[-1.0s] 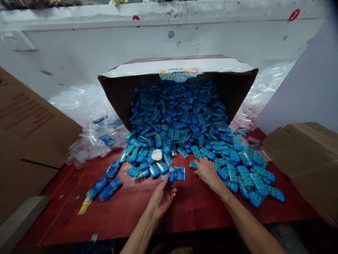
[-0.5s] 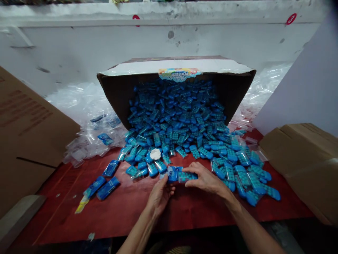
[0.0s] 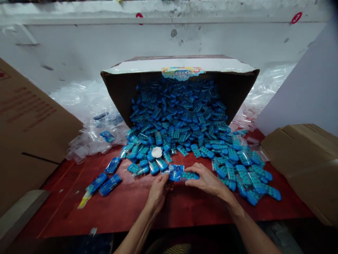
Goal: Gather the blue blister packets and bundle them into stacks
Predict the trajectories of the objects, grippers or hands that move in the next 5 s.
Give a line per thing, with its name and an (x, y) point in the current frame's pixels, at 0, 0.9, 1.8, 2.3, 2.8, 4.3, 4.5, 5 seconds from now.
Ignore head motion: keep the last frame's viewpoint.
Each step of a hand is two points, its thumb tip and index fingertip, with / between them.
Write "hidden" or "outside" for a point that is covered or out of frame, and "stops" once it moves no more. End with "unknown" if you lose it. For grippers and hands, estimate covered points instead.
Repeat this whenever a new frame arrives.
blue blister packet: (189, 176) (188, 177) (179, 180) (178, 186) (180, 188) (173, 188) (173, 188) (170, 190)
blue printed sleeve: (175, 175) (173, 174) (174, 178) (176, 184) (177, 186) (171, 186) (171, 186) (168, 188)
left hand: (169, 174)/(171, 178) (168, 173)/(171, 173) (174, 173)/(176, 173) (176, 182)/(179, 173) (179, 184)/(182, 178) (175, 190)/(179, 183) (174, 189)/(178, 182) (174, 191)/(177, 187)
right hand: (187, 184)/(184, 172) (185, 180)/(186, 170) (180, 187)/(178, 176) (183, 195)/(180, 163) (183, 199)/(181, 164) (179, 202)/(176, 175) (177, 202)/(175, 175) (174, 208)/(172, 178)

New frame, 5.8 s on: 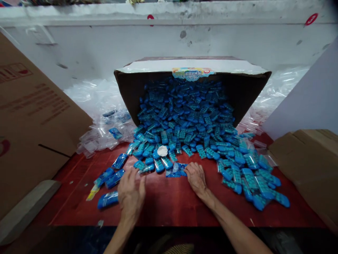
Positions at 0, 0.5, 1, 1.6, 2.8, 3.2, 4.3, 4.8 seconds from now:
blue blister packet: hidden hidden hidden (186, 149) (185, 144) (191, 154) (189, 166) (189, 168)
left hand: (142, 177)/(137, 169) (180, 172)/(179, 173) (181, 172)/(179, 170) (179, 165)/(177, 167) (173, 162)/(173, 167) (174, 165)/(175, 169) (172, 167)/(173, 170) (173, 167)/(173, 170)
right hand: (186, 169)/(185, 172) (181, 174)/(179, 170) (182, 166)/(180, 170) (187, 159)/(185, 158) (185, 151)/(183, 149) (196, 150)/(193, 147) (195, 167)/(198, 160) (195, 169)/(198, 164)

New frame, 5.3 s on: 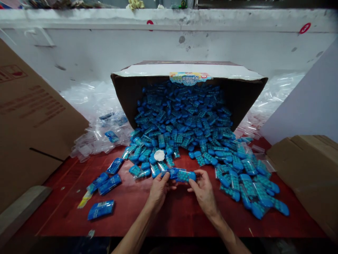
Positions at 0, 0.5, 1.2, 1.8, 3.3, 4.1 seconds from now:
blue blister packet: (185, 176) (185, 175) (182, 176) (183, 176) (95, 181) (95, 181)
blue printed sleeve: (174, 174) (176, 173) (181, 175) (182, 175) (95, 181) (95, 181)
left hand: (171, 173)/(171, 174) (171, 173)/(173, 174) (178, 174)/(181, 174) (180, 173)/(184, 172) (175, 177)/(174, 175) (179, 169)/(178, 170)
right hand: (190, 178)/(194, 172) (191, 176)/(193, 170) (187, 177)/(184, 170) (185, 179)/(184, 161) (182, 173)/(180, 172) (181, 169)/(179, 173)

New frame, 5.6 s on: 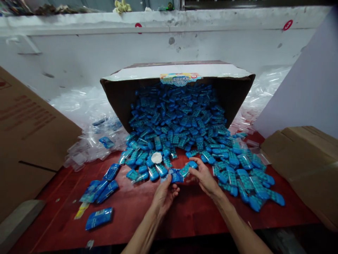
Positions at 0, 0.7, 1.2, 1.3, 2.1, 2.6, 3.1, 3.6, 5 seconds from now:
blue blister packet: (189, 168) (185, 174) (181, 169) (180, 171) (181, 176) (181, 180) (181, 179) (178, 183) (73, 192)
blue printed sleeve: (176, 176) (175, 176) (179, 169) (178, 170) (179, 175) (179, 178) (180, 178) (176, 181) (75, 191)
left hand: (171, 174)/(173, 180) (170, 176)/(173, 180) (174, 167)/(177, 169) (175, 168)/(178, 170) (179, 172)/(186, 171) (179, 177)/(184, 173) (178, 176)/(185, 173) (179, 181)/(184, 179) (141, 179)/(134, 170)
right hand: (189, 168)/(190, 160) (185, 177)/(188, 167) (182, 173)/(184, 164) (185, 172)/(182, 163) (185, 181)/(183, 160) (185, 190)/(182, 162) (184, 189)/(180, 164) (182, 202)/(176, 169) (156, 162)/(154, 155)

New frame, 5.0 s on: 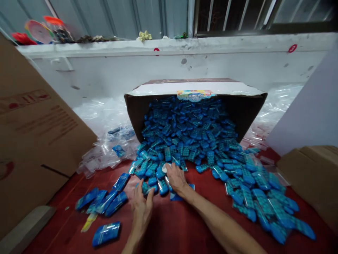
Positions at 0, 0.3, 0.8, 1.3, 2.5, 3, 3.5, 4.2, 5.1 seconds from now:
white scalloped paper piece: (165, 168) (169, 166) (144, 198) (145, 204) (145, 204) (145, 204) (145, 204) (151, 196) (165, 179)
left hand: (154, 190)/(147, 179) (183, 202)/(182, 190) (194, 202)/(198, 197) (193, 208)/(192, 194) (195, 215)/(194, 197) (196, 215)/(193, 199) (196, 211)/(192, 197) (153, 201)/(156, 197) (185, 193)/(185, 187)
right hand: (169, 173)/(166, 165) (172, 169)/(170, 163) (150, 199)/(144, 193) (139, 196)/(139, 194) (140, 187)/(135, 179) (167, 172)/(167, 169) (184, 181)/(180, 179) (167, 186)/(162, 182) (190, 192)/(189, 188)

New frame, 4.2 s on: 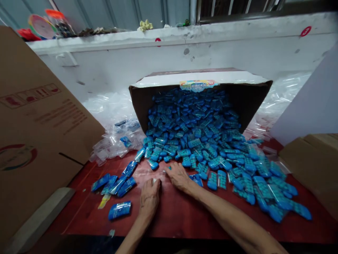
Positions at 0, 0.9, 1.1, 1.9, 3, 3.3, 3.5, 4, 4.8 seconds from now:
white scalloped paper piece: (155, 181) (168, 167) stops
left hand: (158, 186)/(160, 182) (187, 179)/(187, 174) (185, 180)/(185, 174) (178, 178)/(177, 170) (188, 176)/(190, 179) (191, 174)/(190, 177) (193, 172)/(191, 177) (189, 174)/(189, 179) (183, 177)/(186, 182)
right hand: (170, 173)/(165, 169) (191, 178)/(191, 175) (192, 177)/(192, 179) (191, 177)/(189, 177) (191, 176)/(190, 172) (192, 171)/(192, 176) (193, 171)/(193, 177) (203, 172)/(204, 166) (208, 174)/(206, 165)

